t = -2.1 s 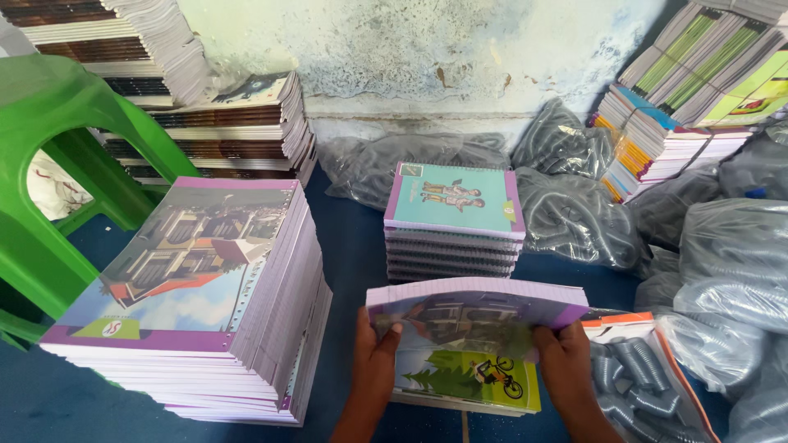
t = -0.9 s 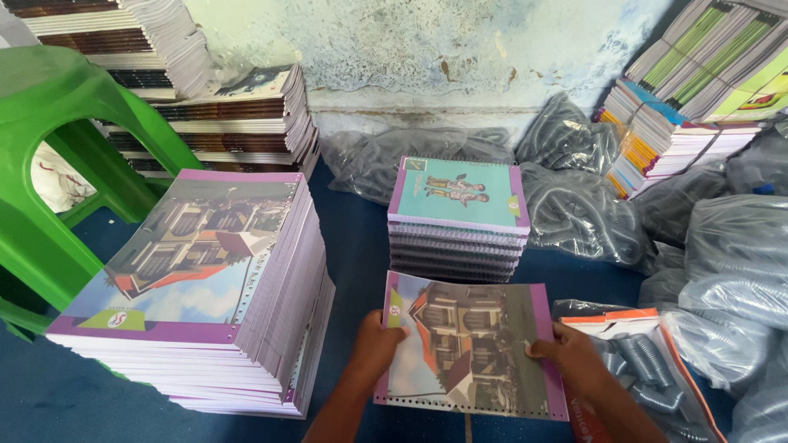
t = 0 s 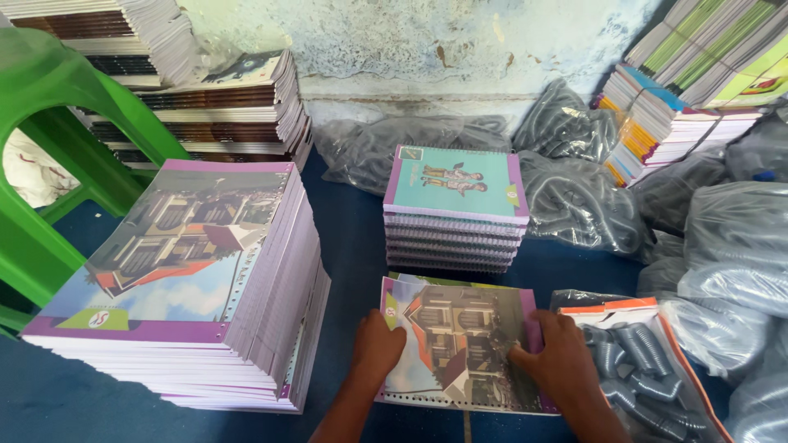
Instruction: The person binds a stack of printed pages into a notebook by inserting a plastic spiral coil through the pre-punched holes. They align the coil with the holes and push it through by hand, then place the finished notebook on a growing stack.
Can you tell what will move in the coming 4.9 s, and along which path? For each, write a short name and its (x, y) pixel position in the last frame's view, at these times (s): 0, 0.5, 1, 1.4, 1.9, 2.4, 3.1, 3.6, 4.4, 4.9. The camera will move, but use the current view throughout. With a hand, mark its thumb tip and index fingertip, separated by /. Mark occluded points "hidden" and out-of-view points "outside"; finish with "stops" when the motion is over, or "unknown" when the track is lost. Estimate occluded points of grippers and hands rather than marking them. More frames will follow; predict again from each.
clear plastic spiral coil: hidden hidden hidden hidden hidden (642, 409) outside outside outside outside
left hand: (398, 330)/(388, 326) (403, 334)/(383, 299) (402, 322)/(379, 292) (427, 338)/(415, 307) (477, 409)/(477, 383) (491, 431)/(491, 413) outside outside outside outside
right hand: (513, 349)/(534, 314) (515, 349)/(524, 335) (557, 322)/(550, 314) (612, 363)/(619, 353) outside/(609, 442) (667, 397)/(656, 389) outside/(505, 431) outside outside (536, 442)/outside

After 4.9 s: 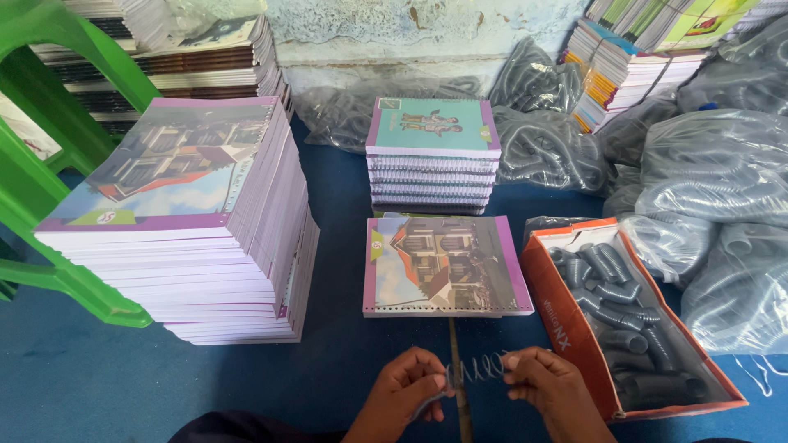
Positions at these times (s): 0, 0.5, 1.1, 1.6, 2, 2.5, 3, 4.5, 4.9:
clear plastic spiral coil: (458, 377) (458, 393) (445, 369) (426, 347) (453, 371) (449, 381) (465, 385) (484, 386) (473, 352)
left hand: (441, 376)/(441, 374) (453, 395)/(461, 392) (424, 361)/(431, 364) (339, 344)/(343, 344) (433, 373)/(438, 380) (442, 373)/(447, 381) (455, 389)/(463, 388) (470, 400)/(480, 402) (410, 359)/(424, 357)
right hand: (517, 358)/(506, 364) (490, 383)/(487, 390) (542, 353)/(537, 358) (611, 339)/(610, 342) (543, 346)/(539, 348) (497, 370)/(499, 357) (474, 395)/(468, 371) (510, 365)/(513, 364) (593, 341)/(576, 336)

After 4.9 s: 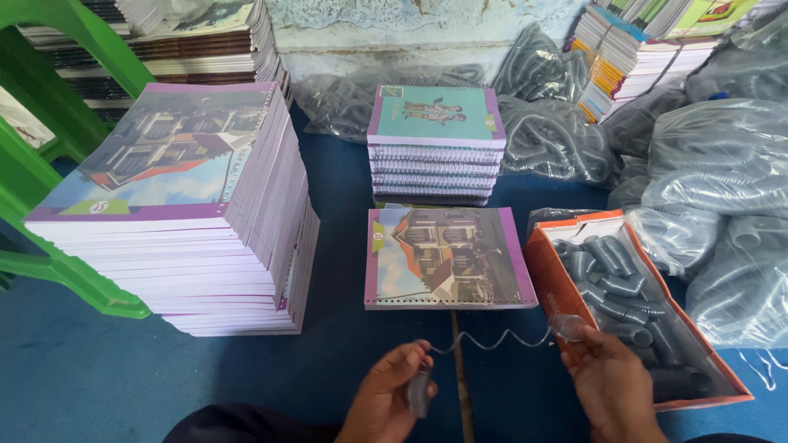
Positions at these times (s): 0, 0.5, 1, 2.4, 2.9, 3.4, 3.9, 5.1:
clear plastic spiral coil: (474, 345) (477, 375) (460, 397) (490, 381) (478, 366) (462, 337) (468, 369) (473, 371)
left hand: (411, 351)/(425, 349) (461, 384)/(464, 391) (458, 377)/(467, 386) (470, 387)/(471, 393) (439, 370)/(445, 380) (346, 338)/(353, 343) (445, 371)/(448, 381) (463, 386)/(463, 383)
right hand: (595, 334)/(578, 329) (510, 368)/(514, 366) (472, 400)/(466, 379) (515, 359)/(520, 363) (530, 349)/(529, 351) (604, 334)/(592, 332) (499, 367)/(500, 365) (473, 389)/(480, 383)

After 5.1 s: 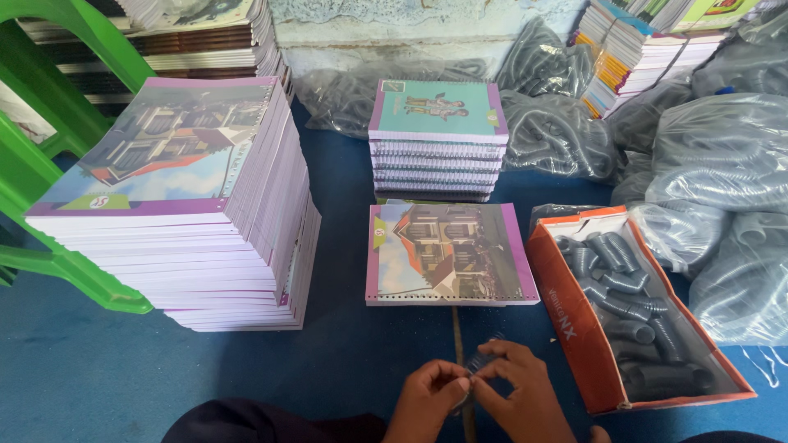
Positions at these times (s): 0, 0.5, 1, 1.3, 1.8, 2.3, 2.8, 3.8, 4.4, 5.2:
clear plastic spiral coil: (474, 367) (483, 360) (483, 371) (490, 368) (488, 340) (478, 353) (465, 361) (478, 354) (479, 361) (461, 328)
left hand: (464, 382)/(464, 379) (454, 365)/(445, 361) (443, 389)/(456, 377) (470, 391)/(447, 400) (395, 342)/(400, 349) (434, 354)/(433, 368) (470, 394)/(469, 381) (460, 376)/(463, 371) (455, 368)/(463, 379) (302, 332)/(308, 329)
right hand: (474, 385)/(481, 379) (512, 353)/(517, 357) (522, 350)/(528, 357) (524, 348)/(530, 357) (584, 331)/(577, 326) (525, 346)/(527, 352) (477, 380)/(477, 362) (483, 380)/(486, 370) (483, 382)/(488, 373) (604, 330)/(592, 329)

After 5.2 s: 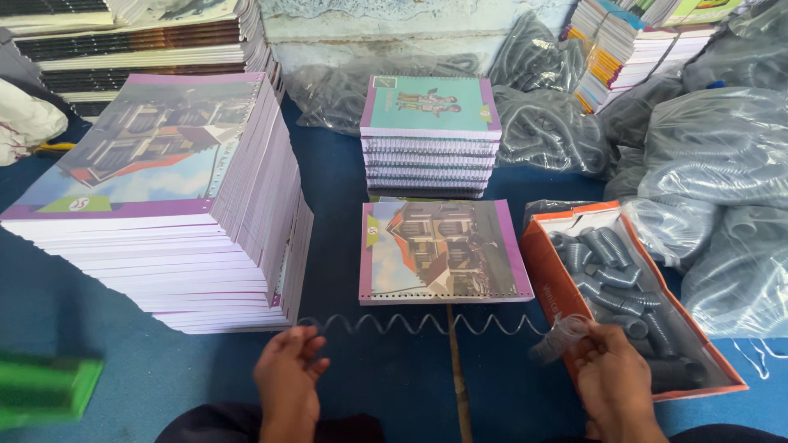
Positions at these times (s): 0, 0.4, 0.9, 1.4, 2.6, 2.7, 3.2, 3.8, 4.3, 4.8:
clear plastic spiral coil: (456, 325) (452, 331) (444, 332) (444, 362) (413, 352) (402, 350) (394, 349) (344, 367) (347, 365) (351, 362)
left hand: (296, 332)/(301, 329) (238, 350)/(247, 340) (345, 332)/(353, 334) (429, 351)/(449, 355) (419, 367)/(417, 344) (409, 368)/(405, 340) (411, 364)/(412, 352) (365, 313)/(364, 306) (360, 301)/(371, 311) (367, 301)/(374, 320)
right hand: (598, 324)/(585, 324) (620, 326)/(615, 326) (528, 329)/(521, 332) (452, 380)/(457, 369) (445, 370)/(437, 352) (435, 364)/(430, 354) (424, 357)/(421, 351) (387, 324)/(382, 325) (383, 315)/(378, 317) (384, 315)/(378, 320)

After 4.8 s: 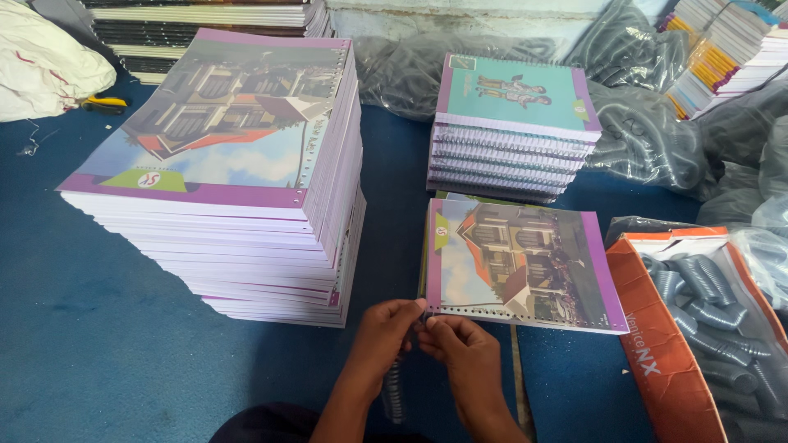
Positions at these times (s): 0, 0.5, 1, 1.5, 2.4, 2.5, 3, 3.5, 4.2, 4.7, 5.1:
clear plastic spiral coil: (396, 367) (398, 368) (400, 361) (389, 373) (412, 326) (414, 324) (414, 316) (367, 344) (384, 337) (391, 326) (388, 334)
left hand: (419, 304)/(424, 325) (421, 304)/(430, 315) (420, 299)/(429, 317) (424, 316)/(434, 320) (417, 308)/(406, 293) (416, 311)/(400, 291) (404, 312)/(399, 287) (416, 308)/(415, 285) (419, 304)/(417, 285) (424, 326)/(425, 287) (422, 311)/(418, 296)

